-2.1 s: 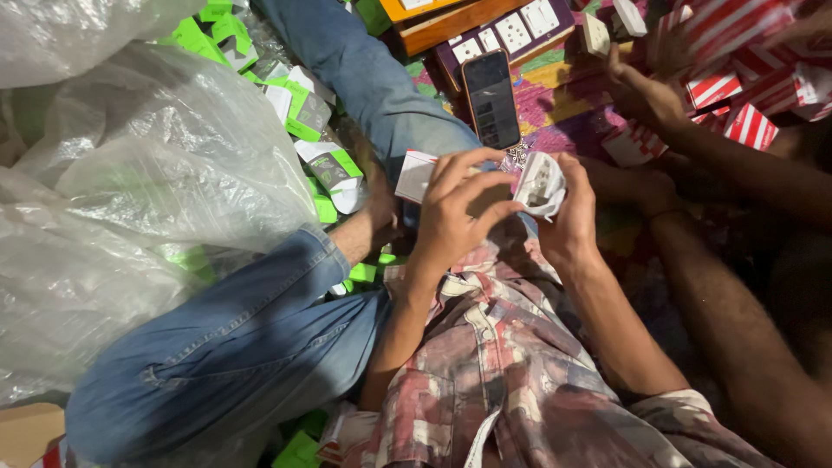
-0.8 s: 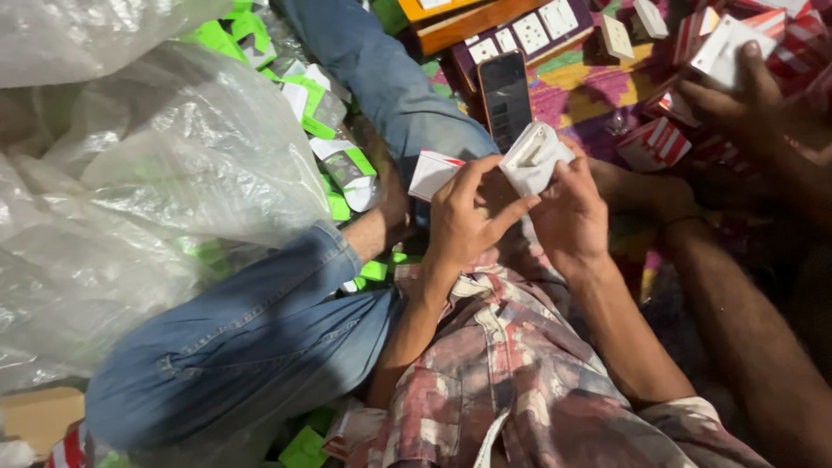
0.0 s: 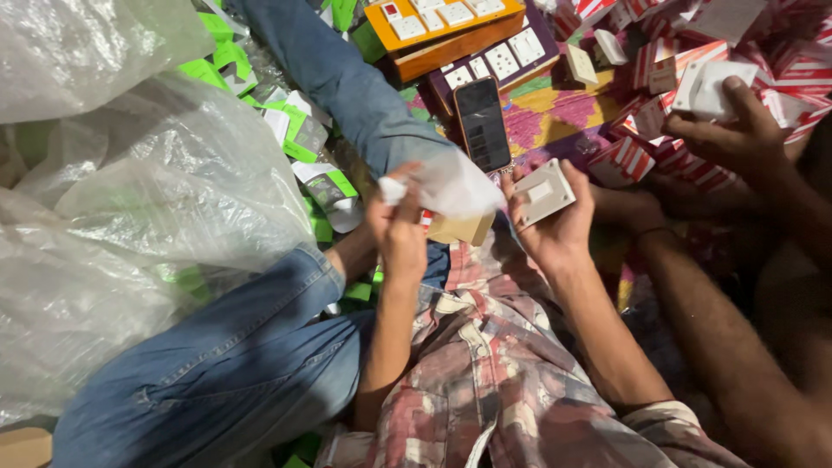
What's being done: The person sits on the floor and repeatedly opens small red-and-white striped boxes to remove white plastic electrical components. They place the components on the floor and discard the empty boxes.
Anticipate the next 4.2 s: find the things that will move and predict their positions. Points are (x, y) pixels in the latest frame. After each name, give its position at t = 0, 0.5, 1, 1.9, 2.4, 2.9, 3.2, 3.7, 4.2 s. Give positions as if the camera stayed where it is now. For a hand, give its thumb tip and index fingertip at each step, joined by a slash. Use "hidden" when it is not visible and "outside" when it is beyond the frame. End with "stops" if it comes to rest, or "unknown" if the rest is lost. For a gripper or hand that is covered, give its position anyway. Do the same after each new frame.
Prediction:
red-and-white striped box: (433, 221) (433, 221) (434, 215) (436, 207) (443, 203) hidden hidden hidden hidden
white square switch: (543, 192) hidden hidden hidden hidden hidden hidden (569, 85) (569, 85)
thin white wrapper: (449, 186) (395, 165) (446, 175) (461, 219) hidden hidden hidden hidden hidden
left hand: (411, 187)/(414, 167) (374, 169)/(376, 161) (446, 187)/(443, 168) (425, 225)/(435, 170) (437, 227)/(439, 175) (282, 296)/(269, 206) (351, 189)/(341, 163) (388, 166)/(389, 164) (393, 171)/(395, 169)
right hand: (569, 163)/(536, 165) (623, 96)/(592, 92) (463, 225)/(464, 170) (481, 217)/(479, 203) (462, 231)/(449, 190) (433, 4)/outside (453, 206)/(452, 194) (502, 195)/(503, 187) (627, 137)/(668, 116)

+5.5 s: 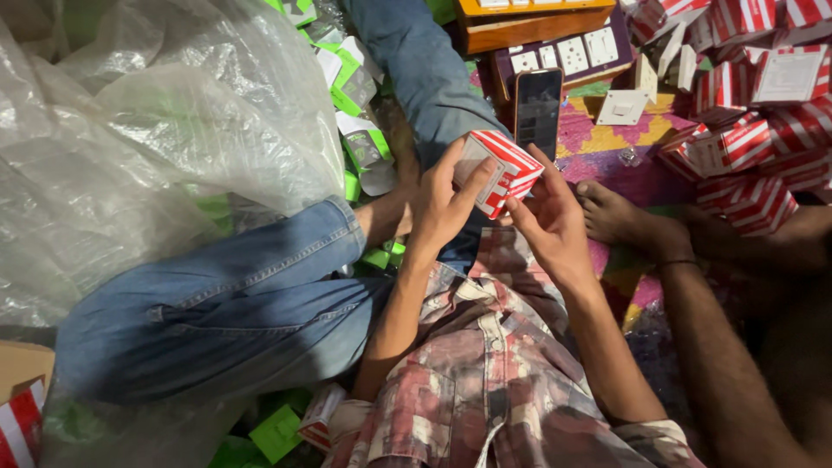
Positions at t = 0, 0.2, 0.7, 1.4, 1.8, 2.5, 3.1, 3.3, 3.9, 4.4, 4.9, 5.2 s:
red-and-white striped box: (498, 172) (493, 173) (497, 174) (479, 181) (485, 176) (479, 180) (479, 176) (469, 172) (477, 183) (490, 209) (487, 183) (508, 189)
left hand: (490, 163)/(483, 141) (490, 163)/(476, 136) (506, 175)/(480, 128) (467, 147)/(471, 145) (445, 142)/(470, 149) (439, 141)/(464, 146) (438, 138)/(466, 143) (429, 147)/(465, 146) (450, 148)/(467, 154) (481, 174)/(490, 174) (482, 174)/(450, 137) (533, 211)/(492, 147)
right hand: (509, 203)/(529, 150) (507, 202)/(537, 146) (516, 207)/(543, 149) (544, 210)/(553, 160) (567, 189)/(564, 177) (511, 198)/(539, 170) (500, 203)/(521, 215) (488, 214)/(487, 214) (502, 189)/(503, 149) (504, 171)/(507, 163) (557, 178)/(523, 159) (544, 174)/(509, 159)

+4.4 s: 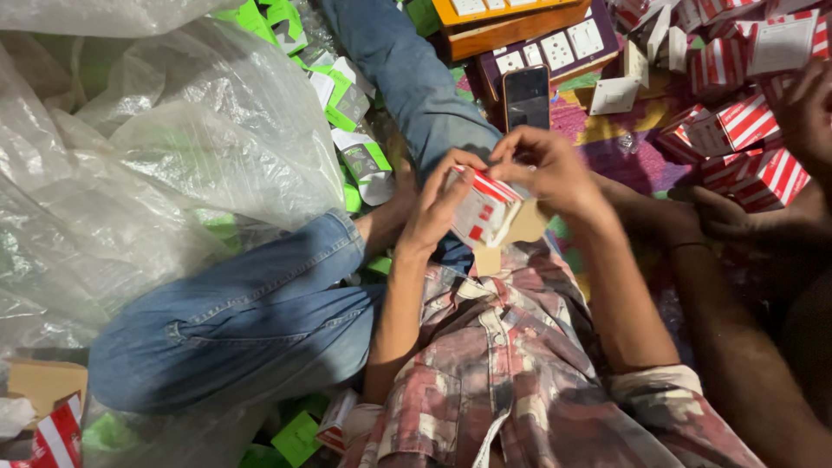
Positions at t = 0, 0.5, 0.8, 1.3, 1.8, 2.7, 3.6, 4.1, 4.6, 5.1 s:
red-and-white striped box: (484, 208) (479, 183) (500, 187) (442, 167) (485, 193) stops
cream plastic socket: hidden hidden hidden (544, 210) (573, 172) (457, 193) (458, 198) (424, 184) (457, 184) (459, 193)
thin white wrapper: hidden hidden hidden (544, 210) (574, 172) (463, 190) (463, 195) (426, 179) (460, 177) (457, 185)
left hand: (471, 175)/(481, 174) (471, 175)/(438, 142) (523, 206)/(477, 148) (398, 148)/(413, 142) (480, 179)/(466, 164) (487, 190)/(475, 175) (482, 194)/(458, 171) (410, 180)/(435, 155) (411, 168)/(449, 149) (427, 194)/(426, 166)
right hand: (494, 170)/(496, 161) (546, 172)/(512, 157) (536, 169)/(501, 158) (558, 167)/(534, 183) (635, 160)/(572, 147) (529, 192)/(528, 178) (511, 207)/(524, 197) (574, 172)/(579, 162) (490, 175)/(487, 154) (468, 217)/(470, 155)

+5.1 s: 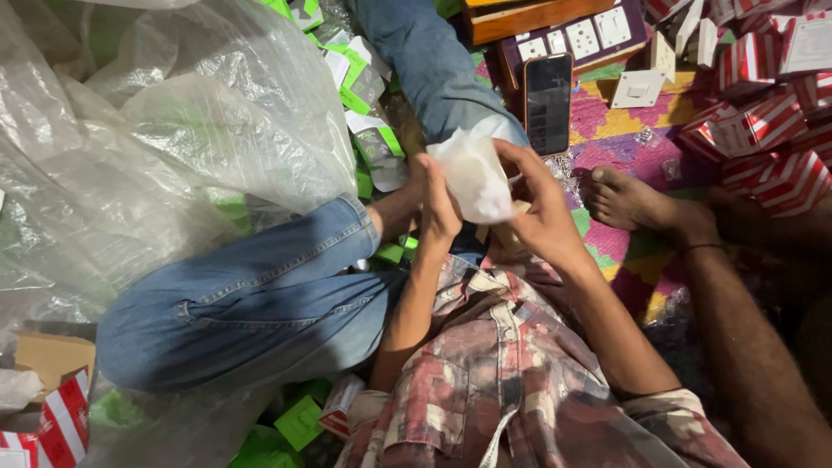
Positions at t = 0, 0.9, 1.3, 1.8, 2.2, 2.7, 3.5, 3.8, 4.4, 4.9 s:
cream plastic socket: (473, 179) (630, 124) (654, 109) (687, 88) stops
thin white wrapper: (472, 172) (422, 137) (449, 132) (554, 175) (521, 199) hidden hidden hidden hidden hidden
red-and-white striped box: hidden hidden hidden hidden hidden hidden (718, 131) (718, 131) (717, 133) (560, 144)
left hand: (439, 180)/(439, 151) (413, 142)/(402, 130) (445, 149)/(433, 126) (488, 167)/(480, 136) (511, 173)/(489, 151) (517, 191)/(483, 149) (401, 148)/(437, 132) (453, 141)/(466, 142) (459, 146)/(469, 148) (557, 213)/(527, 128)
right hand: (483, 204)/(489, 140) (652, 105)/(640, 101) (549, 162)/(589, 103) (567, 196)/(561, 169) (512, 196)/(520, 180) (491, 231)/(490, 224) (562, 177)/(567, 173) (596, 161)/(601, 149) (697, 133)/(781, 101) (590, 132)/(556, 148)

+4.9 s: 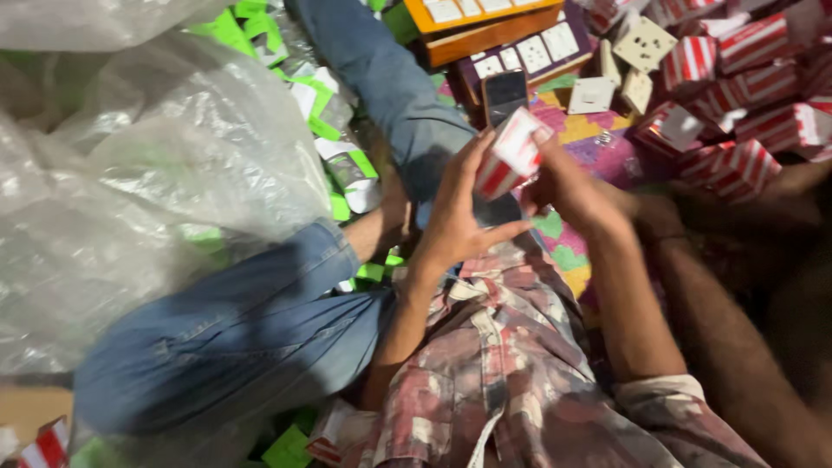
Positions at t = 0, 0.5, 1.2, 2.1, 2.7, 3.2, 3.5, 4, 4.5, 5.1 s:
red-and-white striped box: (511, 153) (451, 194) (462, 200) (493, 188) (488, 215) (452, 217) (444, 210) (442, 208) (457, 205) (451, 204)
white component in thin wrapper: hidden hidden hidden hidden (479, 207) (451, 205) (455, 205) (449, 207) (452, 211) (444, 206)
left hand: (520, 217)/(480, 141) (490, 220)/(462, 146) (485, 228)/(466, 160) (495, 221)/(481, 157) (468, 179)/(466, 179) (424, 172)/(442, 194) (417, 172)/(438, 187) (415, 178)/(434, 175) (426, 177)/(441, 178) (406, 172)/(424, 170)
right hand: (545, 138)/(517, 156) (494, 195)/(480, 159) (518, 191)/(504, 154) (582, 131)/(573, 105) (555, 139)/(543, 114) (469, 206)/(474, 168) (480, 221)/(482, 207) (474, 211)/(469, 193) (474, 211)/(462, 194) (579, 163)/(580, 159)

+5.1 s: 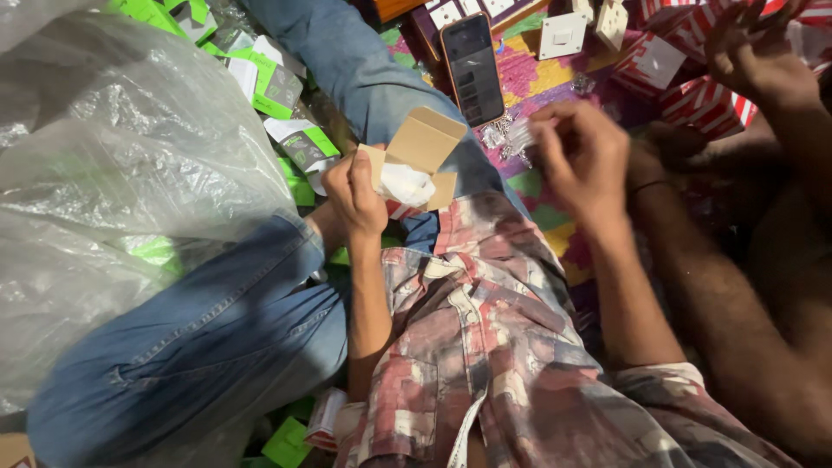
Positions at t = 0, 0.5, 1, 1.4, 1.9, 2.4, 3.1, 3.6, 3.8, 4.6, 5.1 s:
red-and-white striped box: (406, 185) (411, 188) (415, 181) (420, 182) (415, 183) (412, 177) (428, 167) (423, 181) (439, 207) (436, 206) (431, 227)
white component in thin wrapper: (407, 185) (411, 186) (415, 184) (418, 188) (414, 183) (411, 180) (427, 168) (477, 142) (490, 141) (468, 142) (463, 158)
small clear plastic packet: hidden hidden hidden (424, 183) (615, 96) hidden hidden hidden hidden hidden hidden
left hand: (360, 153)/(381, 148) (368, 153)/(388, 151) (380, 154)/(396, 151) (380, 156)/(397, 151) (372, 153)/(394, 150) (373, 156)/(392, 149) (392, 149)/(399, 160) (420, 164)/(401, 167) (438, 190)/(424, 181) (429, 180)/(426, 177) (428, 199)/(427, 197)
right hand: (541, 123)/(542, 118) (568, 105)/(572, 96) (428, 215)/(425, 184) (448, 184)/(453, 178) (602, 100)/(620, 77) (422, 195)/(410, 178) (426, 183)/(431, 163) (508, 131)/(508, 121) (536, 125)/(531, 118) (485, 140)/(476, 128) (494, 124)/(460, 133)

